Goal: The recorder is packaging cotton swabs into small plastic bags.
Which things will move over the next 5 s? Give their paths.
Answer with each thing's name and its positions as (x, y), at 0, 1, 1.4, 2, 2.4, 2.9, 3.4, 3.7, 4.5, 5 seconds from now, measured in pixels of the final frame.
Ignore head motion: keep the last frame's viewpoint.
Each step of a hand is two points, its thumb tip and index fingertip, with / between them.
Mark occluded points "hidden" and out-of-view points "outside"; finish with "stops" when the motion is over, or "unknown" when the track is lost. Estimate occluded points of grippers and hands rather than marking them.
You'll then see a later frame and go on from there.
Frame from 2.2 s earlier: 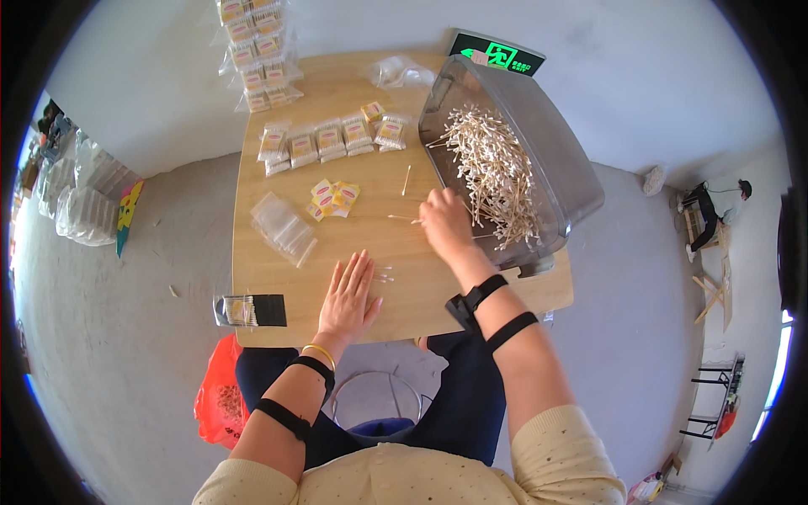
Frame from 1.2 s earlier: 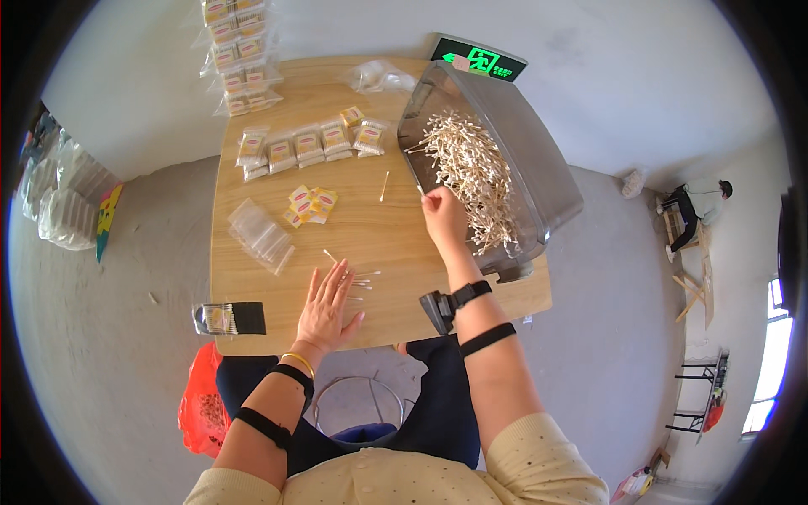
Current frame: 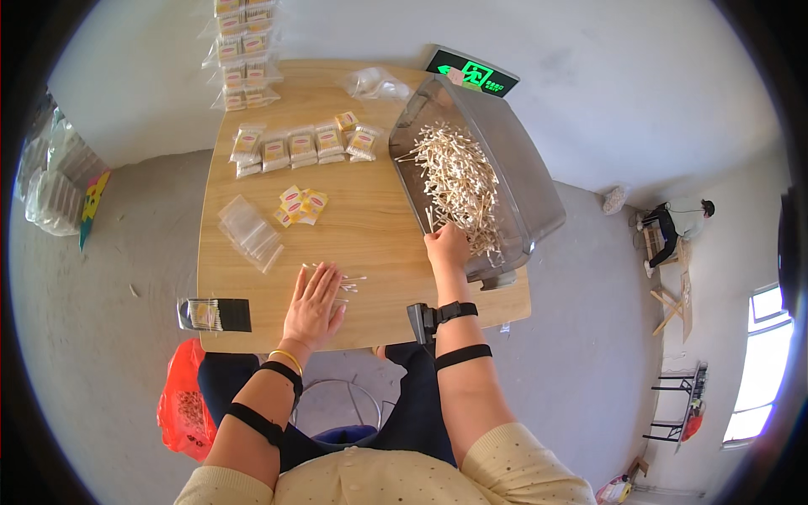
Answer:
right hand: (433, 233)/(442, 234) (443, 245)/(449, 243) (428, 231)/(436, 233) (446, 222)/(445, 214) (367, 247)/(369, 245) (356, 281)/(353, 263) (375, 273)/(376, 254) (372, 272)/(376, 252) (372, 264)/(384, 239) (371, 264)/(373, 241)

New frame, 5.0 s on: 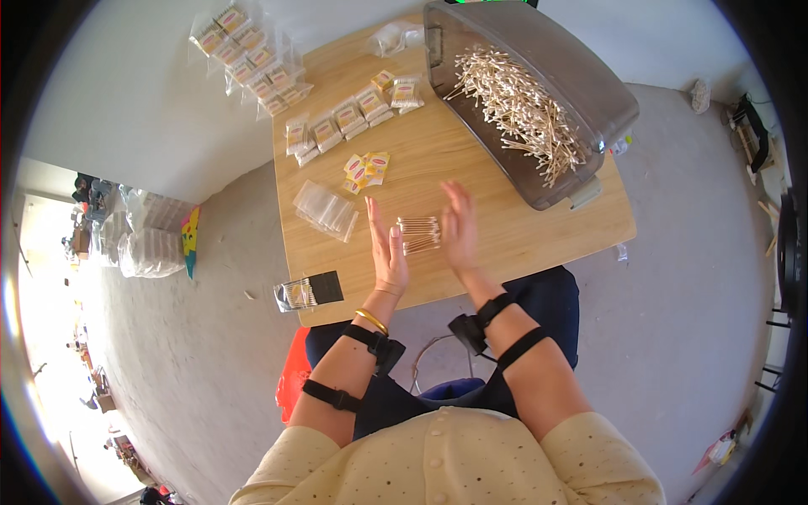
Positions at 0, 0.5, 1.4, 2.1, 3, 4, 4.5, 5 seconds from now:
left hand: (396, 226)/(371, 196) (440, 259)/(414, 216) (446, 259)/(423, 214) (427, 258)/(393, 220) (395, 249)/(382, 214) stops
right hand: (447, 209)/(444, 185) (466, 208)/(462, 189) (459, 210)/(459, 192) (425, 259)/(437, 214) (434, 275)/(425, 247) (431, 266)/(426, 240) (431, 260)/(426, 235) (430, 257)/(427, 238)

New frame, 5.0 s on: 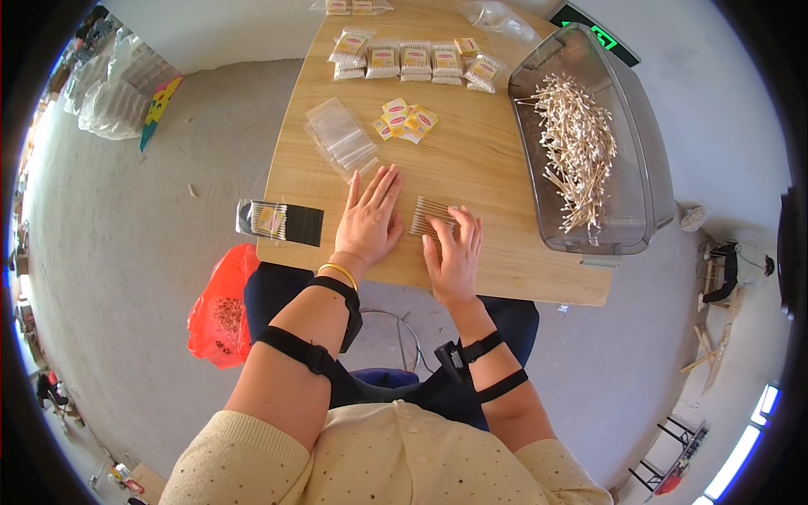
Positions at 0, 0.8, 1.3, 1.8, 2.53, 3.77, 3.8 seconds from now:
bunch of wooden cotton swabs: (433, 218) (433, 220) (432, 221) (432, 221) (427, 221) (324, 220) (321, 220)
right hand: (426, 239)/(432, 220) (457, 225)/(448, 216) (455, 222)/(447, 212) (452, 220)/(446, 205) (420, 244)/(450, 203) (312, 240)/(334, 198) (313, 239)/(335, 198)

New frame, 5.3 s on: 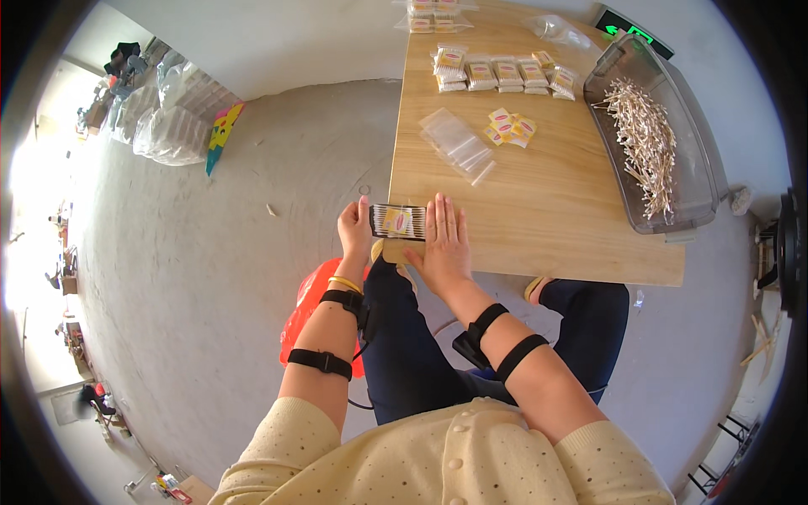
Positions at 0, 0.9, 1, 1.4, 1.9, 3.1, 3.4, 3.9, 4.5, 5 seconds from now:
small clear plastic bag with yellow label: (394, 221) (394, 219) (395, 219) (383, 219) stops
bunch of wooden cotton swabs: (403, 222) (399, 218) (400, 218) (388, 218) stops
bunch of wooden cotton swabs: hidden hidden hidden hidden hidden (633, 169) (546, 175) (543, 190) stops
left hand: (362, 194)/(365, 219) (379, 210)/(381, 212) (381, 211)/(381, 212) (384, 212)/(382, 210) (368, 211)/(375, 210) (512, 221)/(515, 191) (515, 221)/(518, 185) (515, 223)/(525, 188) (518, 223)/(521, 184) (520, 223)/(515, 180)
right hand: (405, 250)/(434, 202) (418, 234)/(419, 202) (417, 234)/(418, 203) (408, 235)/(407, 210) (440, 247)/(428, 234) (623, 169)/(623, 166) (544, 183)/(543, 180) (628, 177)/(639, 172) (558, 182)/(560, 178) (532, 203)/(533, 177)

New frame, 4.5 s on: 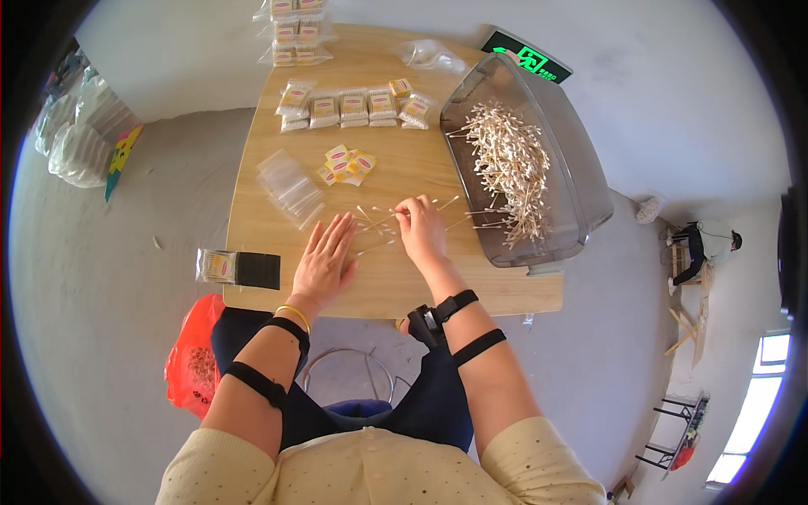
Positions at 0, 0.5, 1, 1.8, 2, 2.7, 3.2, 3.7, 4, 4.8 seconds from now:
bunch of wooden cotton swabs: (375, 226) (371, 228) (372, 228) (370, 231) (368, 231) (374, 234) (368, 241) (372, 248) stops
left hand: (353, 262)/(354, 223) (356, 262)/(348, 218) (359, 262)/(348, 223) (356, 262)/(348, 226) (356, 262)/(348, 227) (357, 261)/(348, 229) (358, 263)/(363, 231) (356, 264)/(365, 236) stops
right hand: (402, 215)/(405, 211) (370, 240)/(369, 214) (385, 248)/(385, 239) (382, 243)/(386, 239) (377, 236)/(384, 233) (403, 238)/(404, 232) (379, 238)/(381, 234) (406, 228)/(409, 221) (398, 228)/(402, 222) (405, 243)/(412, 235)

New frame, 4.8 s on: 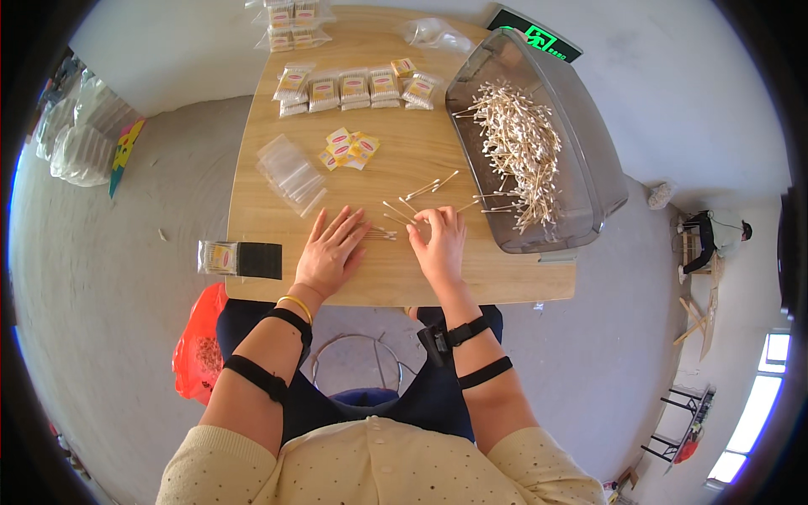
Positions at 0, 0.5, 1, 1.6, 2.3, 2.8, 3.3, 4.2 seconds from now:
right hand: (412, 228)/(419, 219) (424, 221)/(432, 211) (417, 209)/(422, 195) (412, 201)/(425, 195) (420, 203)/(427, 195) (411, 203)/(413, 193) (414, 190)/(415, 189) (417, 209)/(416, 192)

